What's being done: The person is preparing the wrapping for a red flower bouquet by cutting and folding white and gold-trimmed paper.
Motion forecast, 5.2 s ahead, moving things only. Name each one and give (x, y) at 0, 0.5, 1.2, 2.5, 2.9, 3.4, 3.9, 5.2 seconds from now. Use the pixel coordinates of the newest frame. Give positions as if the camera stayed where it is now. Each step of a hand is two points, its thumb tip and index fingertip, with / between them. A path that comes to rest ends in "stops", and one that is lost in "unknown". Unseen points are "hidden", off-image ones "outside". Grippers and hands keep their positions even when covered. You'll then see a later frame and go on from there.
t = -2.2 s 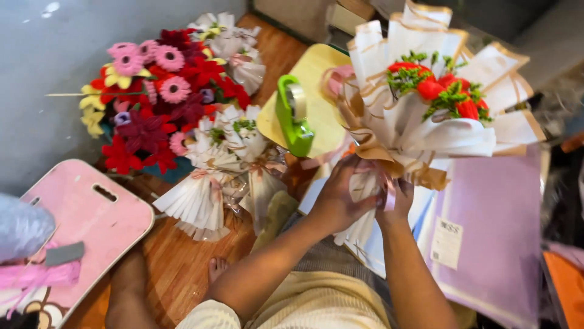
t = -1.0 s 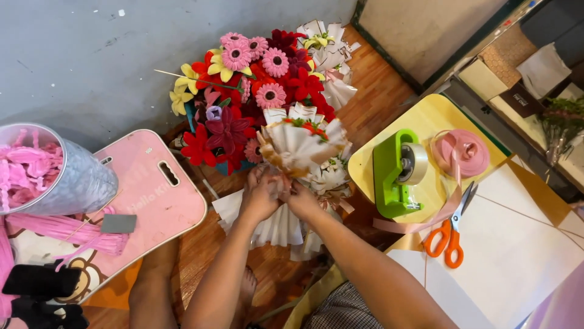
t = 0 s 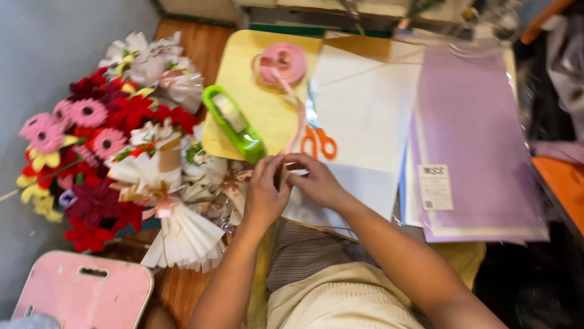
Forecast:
plain white wrapping paper: hidden hidden hidden hidden hidden (476, 178) (441, 154) hidden
clear plastic sleeve with label: hidden hidden hidden hidden hidden (476, 178) (441, 154) hidden
purple wrapping paper pack: (470, 142) (470, 142) (470, 142) (478, 144) (475, 146) (485, 135) (482, 129) (531, 159)
left hand: (288, 178)/(279, 157) (366, 257)/(372, 234) (358, 210)/(351, 203) (355, 204)/(350, 205) (351, 205)/(344, 208) (351, 206)/(343, 211) (350, 206)/(343, 212) (362, 215)/(362, 204)
right hand: (287, 177)/(282, 157) (412, 192)/(418, 182) (394, 205)/(378, 210) (415, 224)/(421, 206) (424, 212)/(420, 207) (497, 191)/(493, 185) (461, 180)/(465, 176) unknown

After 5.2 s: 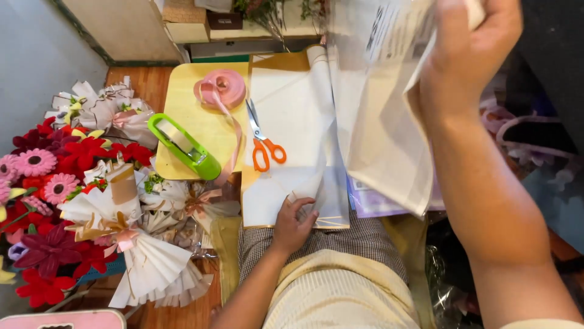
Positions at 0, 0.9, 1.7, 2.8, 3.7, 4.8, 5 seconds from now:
plain white wrapping paper: hidden (319, 93) (303, 164) (306, 161) (359, 149) (295, 154) (297, 154)
clear plastic sleeve with label: hidden (319, 93) (303, 164) (306, 161) (359, 149) (296, 158) (298, 157)
gold-trimmed white paper sheets: (292, 139) (284, 60) stops
left hand: (315, 210)/(314, 200) (315, 210)/(318, 208) (281, 195)/(276, 185) (267, 191)/(250, 176) (244, 150)/(188, 136) (302, 235)/(299, 223) (306, 252)/(304, 244)

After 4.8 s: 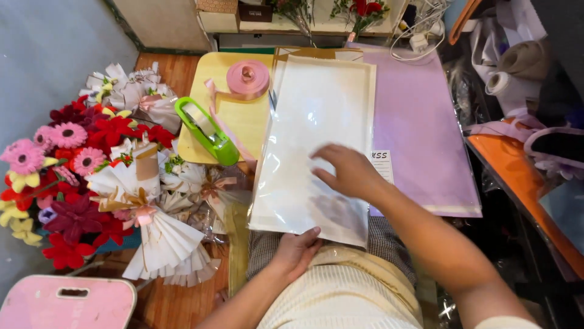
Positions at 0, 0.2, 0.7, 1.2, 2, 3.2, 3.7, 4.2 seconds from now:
plain white wrapping paper: (317, 146) (319, 145) (322, 137) (323, 132) (324, 135) (322, 137) (323, 140) (322, 143)
clear plastic sleeve with label: (317, 150) (319, 149) (321, 141) (323, 136) (324, 139) (322, 141) (323, 144) (322, 147)
left hand: (316, 225)/(313, 215) (318, 242)/(316, 235) (334, 234)/(326, 239) (340, 226)/(343, 219) (340, 224)/(338, 221) (350, 230)/(348, 220) (345, 215)/(343, 213) (351, 220)/(343, 213)
right hand: (316, 168)/(312, 155) (351, 217)/(352, 200) (360, 227)/(359, 224) (365, 224)/(369, 204) (382, 212)/(387, 200) (363, 218)/(365, 213) (357, 217)/(362, 227) (361, 212)/(357, 222)

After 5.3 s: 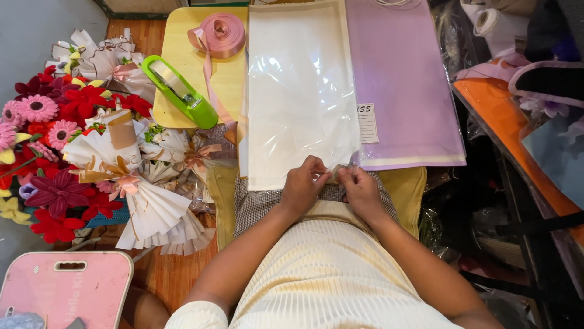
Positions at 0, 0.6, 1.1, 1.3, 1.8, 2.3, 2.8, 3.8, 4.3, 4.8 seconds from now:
plain white wrapping paper: (301, 94) (302, 94) (302, 94) (303, 94) (303, 95) (303, 95) (300, 92) (342, 122) (337, 158) (203, 123)
clear plastic sleeve with label: (301, 99) (302, 99) (302, 99) (303, 98) (303, 100) (303, 100) (300, 97) (343, 125) (337, 160) (404, 193)
left hand: (329, 175)/(321, 168) (332, 178)/(337, 170) (333, 178)/(332, 173) (334, 179)/(332, 172) (336, 180)/(337, 175) (335, 179)/(337, 174) (323, 155)/(325, 146) (117, 100)/(114, 83) (212, 122)/(201, 109) (70, 66)/(59, 49)
right hand: (339, 167)/(339, 181) (341, 166)/(342, 182) (337, 169)/(343, 183) (335, 172)/(346, 184) (335, 172)/(346, 185) (336, 173)/(345, 185) (331, 185)/(335, 168) (491, 133)/(506, 117) (499, 182)/(497, 185) (467, 253)/(477, 244)

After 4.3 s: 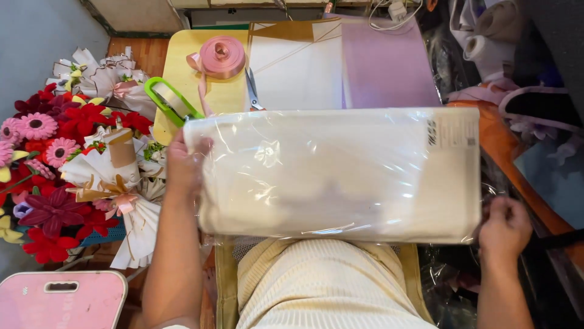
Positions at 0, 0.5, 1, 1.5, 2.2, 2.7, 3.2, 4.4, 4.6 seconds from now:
plain white wrapping paper: (336, 175) (205, 143) (187, 73) (202, 104) (231, 98) (255, 21) (276, 94) (280, 99) (280, 100)
clear plastic sleeve with label: (336, 177) (401, 207) (453, 222) (496, 241) hidden hidden hidden hidden hidden
orange-handled scissors: (253, 99) (253, 99) (253, 99) (253, 99) (269, 97) (277, 97) (384, 122) (390, 138) (383, 155)
left hand: (212, 141)/(202, 128) (78, 91)/(66, 73) (61, 65)/(49, 40) (116, 78)/(102, 70) (159, 97)/(139, 97) outside (238, 151)/(216, 152) (251, 183)/(212, 179) (292, 172)/(303, 165)
right hand: (494, 198)/(491, 201) (465, 269)/(474, 260) (414, 286)/(411, 286) (447, 283)/(442, 294) (254, 132)/(264, 118) (279, 129)/(287, 128) (378, 152)/(393, 137) (380, 172)/(393, 160) (380, 187)/(390, 177)

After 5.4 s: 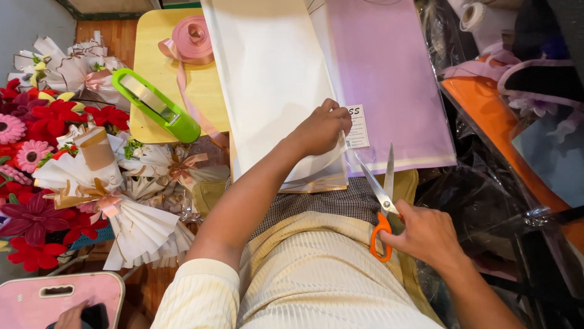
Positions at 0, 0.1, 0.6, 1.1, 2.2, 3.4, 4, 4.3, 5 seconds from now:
orange-handled scissors: (386, 204) (386, 205) (381, 203) (381, 202) (374, 184) (368, 166) (367, 166) (369, 167) (371, 171)
left hand: (337, 132)/(342, 139) (338, 129)/(342, 136) (339, 127)/(344, 135) (340, 128)/(346, 135) (358, 139)/(359, 143) (314, 97)/(301, 81) stops
right hand: (379, 232)/(405, 221) (379, 234)/(405, 223) (374, 231)/(400, 222) (373, 230)/(398, 221) (363, 207)/(387, 200) (360, 194)/(381, 185) (358, 192)/(379, 185) (362, 194)/(381, 188) (375, 202)/(382, 192)

